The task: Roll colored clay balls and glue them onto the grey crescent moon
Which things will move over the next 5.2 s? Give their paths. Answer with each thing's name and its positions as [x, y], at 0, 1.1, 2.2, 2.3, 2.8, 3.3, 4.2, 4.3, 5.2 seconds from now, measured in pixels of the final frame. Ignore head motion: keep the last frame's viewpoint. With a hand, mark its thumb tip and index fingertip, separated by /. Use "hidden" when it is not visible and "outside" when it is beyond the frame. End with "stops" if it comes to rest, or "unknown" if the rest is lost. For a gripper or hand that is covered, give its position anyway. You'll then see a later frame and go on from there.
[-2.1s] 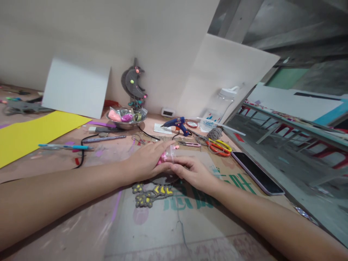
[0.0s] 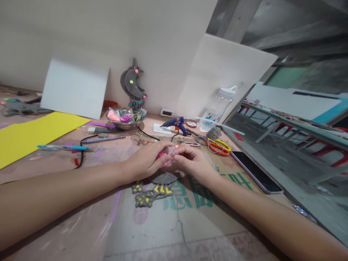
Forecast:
bag of pink clay: [165, 155] [165, 162] [163, 163] [163, 163] [166, 163] [165, 160] stops
left hand: [169, 157]/[174, 149] [165, 151]/[166, 152] [165, 150]/[165, 151] [164, 150]/[165, 152] [165, 150]/[165, 152] [164, 148]/[164, 149] stops
right hand: [174, 156]/[173, 157] [174, 156]/[178, 160] [170, 162]/[165, 163] [170, 165]/[163, 165] [171, 159]/[171, 164] [181, 148]/[176, 155] [176, 154]/[174, 154] [176, 154]/[176, 154] [174, 155]/[173, 159]

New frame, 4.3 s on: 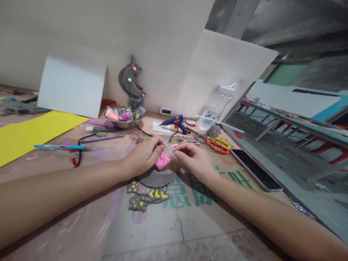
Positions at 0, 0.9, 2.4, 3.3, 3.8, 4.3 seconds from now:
bag of pink clay: [163, 159] [163, 159] [162, 149] stops
small pink clay ball: hidden hidden [172, 146] [182, 140] [183, 140] hidden
left hand: [162, 147]/[162, 148] [162, 148]/[163, 148] [158, 137]/[158, 140] stops
right hand: [175, 152]/[175, 152] [173, 153]/[173, 157] [174, 146]/[170, 144] [180, 141]/[183, 141] [181, 142]/[179, 139] [177, 147]/[177, 152]

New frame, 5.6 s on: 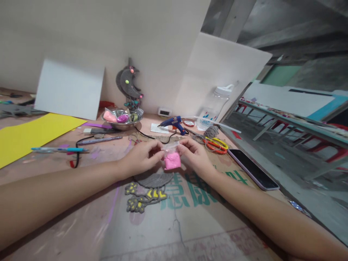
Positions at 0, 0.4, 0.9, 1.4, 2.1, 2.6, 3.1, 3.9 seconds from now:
bag of pink clay: [172, 159] [172, 168] [170, 174] [170, 173] [172, 172] [171, 168] [173, 166] [172, 156]
left hand: [164, 152]/[162, 154] [165, 155]/[164, 158] [166, 158]/[165, 161] [165, 159]/[163, 161] [164, 158]/[162, 161] [163, 156]/[161, 158] [164, 152]/[162, 155] [167, 156]/[165, 154]
right hand: [178, 145]/[179, 148] [173, 152]/[174, 152] [168, 156]/[170, 157] [170, 157]/[171, 158] [170, 155]/[173, 157] [173, 154]/[175, 157] [175, 151]/[178, 154] [178, 145]/[179, 149]

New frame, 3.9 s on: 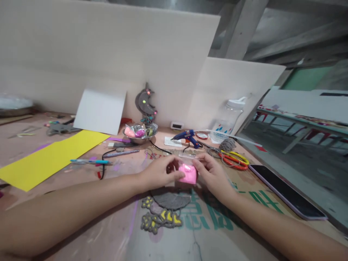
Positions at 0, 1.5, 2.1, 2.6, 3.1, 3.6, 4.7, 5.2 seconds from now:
bag of pink clay: [187, 172] [147, 130] stops
bag of yellow clay: [150, 131] hidden [179, 160] [188, 162] [185, 164] [178, 166] [178, 168] [179, 170]
right hand: [193, 161]/[194, 164] [187, 172]/[183, 174] [187, 168]/[183, 161] [191, 163]/[186, 156] [189, 164]/[189, 154] [181, 179]/[185, 187] [181, 183]/[185, 189] [184, 187]/[187, 191]

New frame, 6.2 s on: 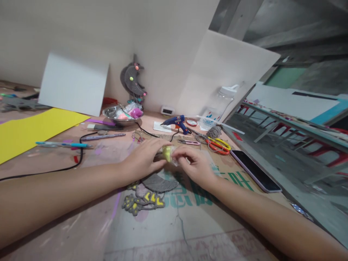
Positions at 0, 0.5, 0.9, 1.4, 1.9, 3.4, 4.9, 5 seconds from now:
bag of yellow clay: [168, 154] [165, 152] [166, 154] [164, 159] [165, 153] [157, 145] stops
left hand: [166, 160]/[173, 145] [161, 160]/[172, 143] [161, 159]/[173, 144] [161, 162]/[174, 150] [168, 159]/[170, 149] [160, 146]/[162, 139] [161, 148]/[164, 141] [161, 148]/[164, 141]
right hand: [181, 156]/[173, 158] [177, 153]/[170, 150] [173, 158]/[168, 154] [170, 163]/[166, 162] [176, 155]/[172, 153] [187, 144]/[183, 139] [185, 146]/[184, 144] [185, 145]/[187, 147]

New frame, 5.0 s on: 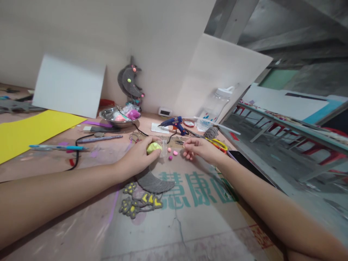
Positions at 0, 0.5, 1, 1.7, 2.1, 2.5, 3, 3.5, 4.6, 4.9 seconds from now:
bag of yellow clay: [155, 147] [157, 148] [160, 151] [161, 154] [162, 154] [162, 159] [161, 157] [161, 153] [160, 151] [163, 159]
small yellow clay ball: [184, 145] [182, 153] hidden hidden hidden hidden hidden hidden hidden hidden
left hand: [158, 150]/[161, 143] [159, 151]/[162, 143] [165, 156]/[166, 143] [164, 159]/[166, 145] [164, 160]/[168, 146] [167, 166]/[174, 151] [165, 163]/[171, 149] [164, 158]/[167, 145] [164, 154]/[167, 145] [167, 161]/[170, 156]
right hand: [182, 146]/[185, 148] [179, 155]/[184, 155] [173, 157]/[175, 150] [175, 155]/[174, 154] [178, 153]/[173, 155] [174, 161]/[171, 164] [177, 159]/[169, 159] [177, 157]/[170, 155] [174, 152]/[175, 153] [177, 150]/[178, 152]

